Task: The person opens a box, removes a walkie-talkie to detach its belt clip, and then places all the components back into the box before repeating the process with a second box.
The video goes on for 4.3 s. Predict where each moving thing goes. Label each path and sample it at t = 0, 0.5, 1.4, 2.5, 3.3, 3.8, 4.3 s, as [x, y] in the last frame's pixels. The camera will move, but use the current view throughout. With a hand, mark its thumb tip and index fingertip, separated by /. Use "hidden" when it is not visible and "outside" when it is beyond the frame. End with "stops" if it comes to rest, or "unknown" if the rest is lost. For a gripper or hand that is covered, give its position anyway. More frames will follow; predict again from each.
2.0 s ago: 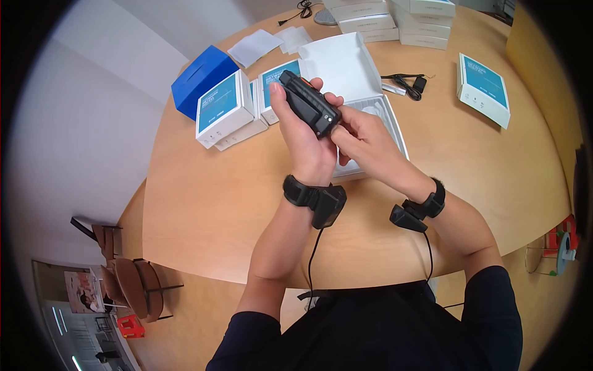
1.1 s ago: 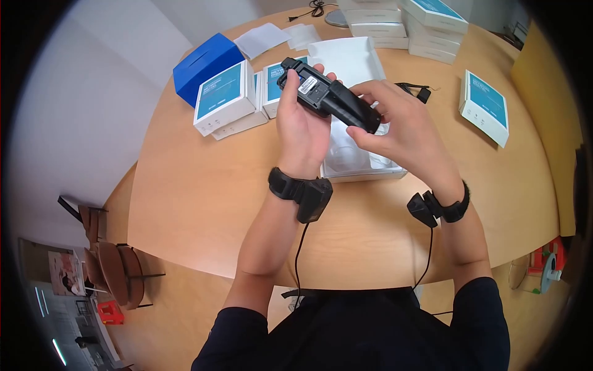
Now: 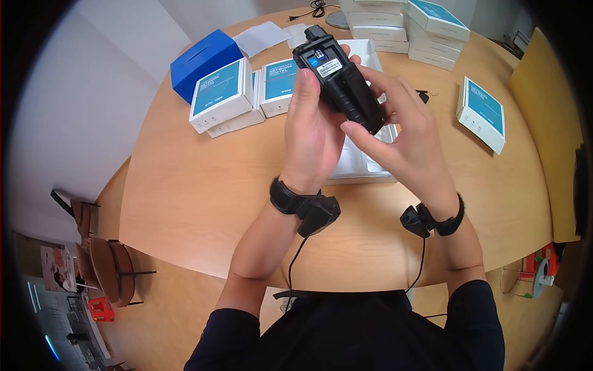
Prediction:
black walkie-talkie: [326, 67] [331, 75] [358, 98] [359, 98] [381, 102] [340, 151] [373, 147]
black battery pack with belt clip: [356, 98] [351, 108] [361, 101] [366, 101] [392, 99] [347, 147] [379, 144]
left hand: [296, 67]/[332, 47] [365, 87]/[340, 56] [387, 107]/[368, 71] [355, 79]/[369, 76] [317, 135]/[316, 116] stops
right hand: [351, 128]/[362, 70] [341, 139]/[358, 79] [353, 141]/[362, 63] [358, 137]/[371, 53] [380, 137]/[385, 64] [342, 175]/[338, 124] [373, 170]/[369, 121]

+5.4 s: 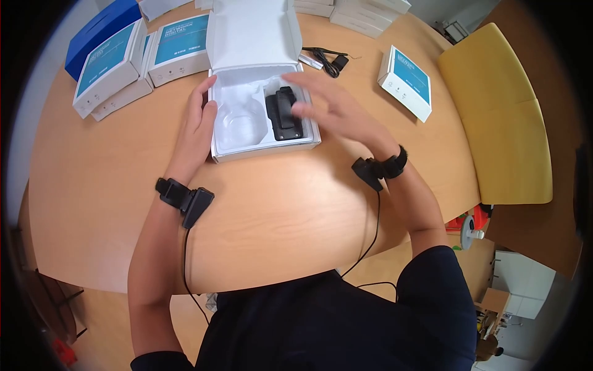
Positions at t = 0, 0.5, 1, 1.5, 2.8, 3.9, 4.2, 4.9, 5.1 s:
thin black bundled cord: [326, 63] [326, 64] [319, 64] [276, 59] [241, 89] hidden hidden hidden hidden
black bundled USB cable: [325, 51] [325, 51] [325, 51] hidden [316, 50] [231, 90] [234, 88] stops
small slim white packet: [310, 62] [310, 62] [310, 62] [310, 62] [310, 62] [310, 62] [310, 62] [306, 63] [316, 41]
right hand: [295, 110]/[290, 79] [333, 64]/[331, 55] [327, 76]/[327, 65] [292, 65]/[286, 52] [325, 52]/[325, 50] [250, 104]/[252, 87] [247, 106]/[250, 85] [308, 71]/[305, 68] [327, 57]/[325, 53]

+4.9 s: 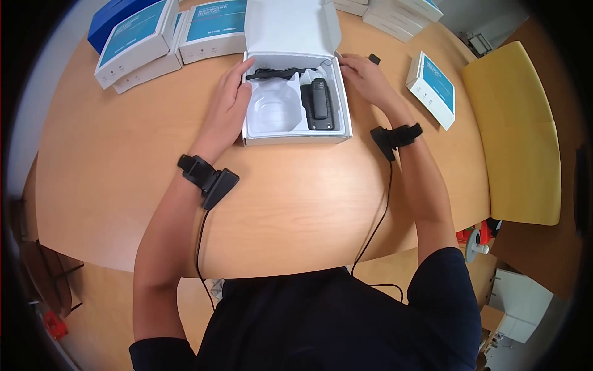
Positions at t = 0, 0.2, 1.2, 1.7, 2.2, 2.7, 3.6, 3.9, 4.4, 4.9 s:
small slim white packet: [340, 58] [352, 38] [276, 65] [283, 66] stops
black plug adapter: [374, 59] [374, 59] [374, 59] [374, 61] [370, 61] [372, 58] [277, 108] [269, 114] stops
right hand: [342, 66]/[339, 63] [363, 55]/[359, 51] [293, 77]/[295, 78] [368, 58]/[375, 43] [366, 69]/[372, 52] [372, 66]/[376, 36] [286, 118]/[287, 104] [280, 123]/[280, 112] [277, 119]/[281, 113] [339, 67]/[331, 65]

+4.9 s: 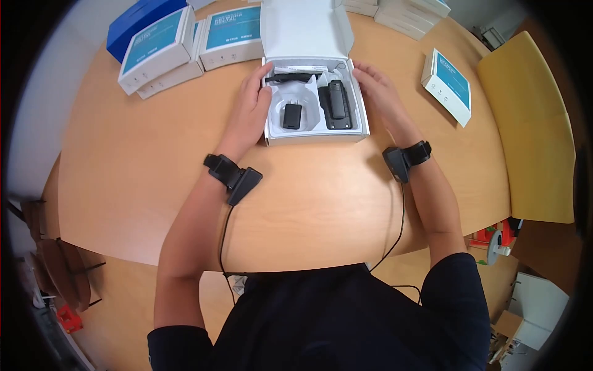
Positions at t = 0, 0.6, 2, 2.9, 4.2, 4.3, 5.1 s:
left hand: [266, 88]/[270, 67] [258, 53]/[258, 52] [269, 37]/[267, 36] [264, 73]/[259, 44] [273, 60]/[271, 32] [269, 64]/[268, 35] [268, 81]/[274, 67]
right hand: [355, 69]/[347, 66] [354, 73]/[346, 61] [358, 43]/[343, 50] [360, 76]/[350, 55] [368, 67]/[350, 58] stops

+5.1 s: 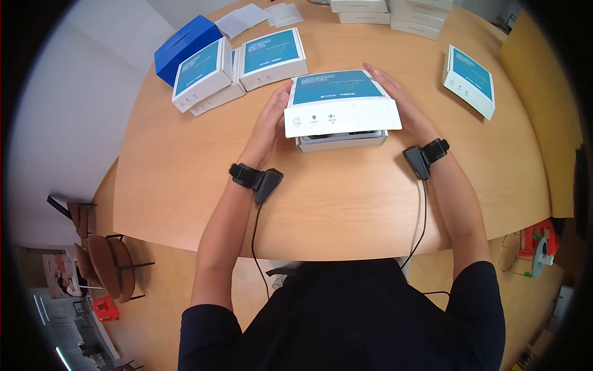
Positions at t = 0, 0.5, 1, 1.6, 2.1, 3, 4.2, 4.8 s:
white and teal product box: [340, 107] [338, 116] [337, 116] [353, 98] [340, 90] [327, 89] [312, 87] [294, 92]
left hand: [286, 94]/[295, 83] [299, 112]/[293, 90] [300, 116]/[294, 93] [314, 123]/[309, 86] [328, 108]/[310, 66] [317, 94]/[295, 61] [319, 89]/[297, 61] [271, 69]/[296, 56]
right hand: [375, 73]/[366, 67] [369, 85]/[368, 68] [371, 104]/[368, 88] [386, 78]/[374, 74] [389, 72]/[371, 81] [373, 94]/[372, 59] [369, 69]/[367, 36] [367, 73]/[370, 56]

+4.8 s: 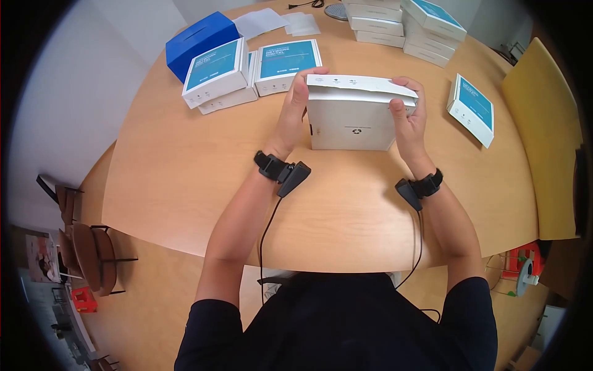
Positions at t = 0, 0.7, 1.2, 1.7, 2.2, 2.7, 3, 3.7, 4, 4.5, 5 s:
white and teal product box: [357, 112] [357, 105] [364, 131] [365, 85] [457, 80] [486, 99] stops
white and teal product box: [287, 64] [287, 64] [287, 64] [287, 64] [287, 64] [287, 64] [287, 64] [286, 67] [286, 66] [324, 89] [347, 105]
left hand: [306, 80]/[325, 70] [322, 83]/[328, 69] [333, 108]/[347, 121] [334, 95]/[319, 74] [316, 115]/[311, 100] [304, 118]/[296, 106] [304, 118]/[296, 107] [293, 112]/[281, 100] [288, 111]/[268, 96] [305, 118]/[283, 89] [318, 143]/[308, 97]
right hand: [393, 98]/[394, 82] [400, 83]/[392, 82] [381, 145]/[388, 119] [410, 100]/[405, 79] [488, 99]/[478, 98] [506, 107]/[497, 113] [502, 107]/[496, 122] [305, 92]/[308, 60] [298, 88]/[298, 60] [343, 121]/[341, 89] [396, 100]/[379, 94]

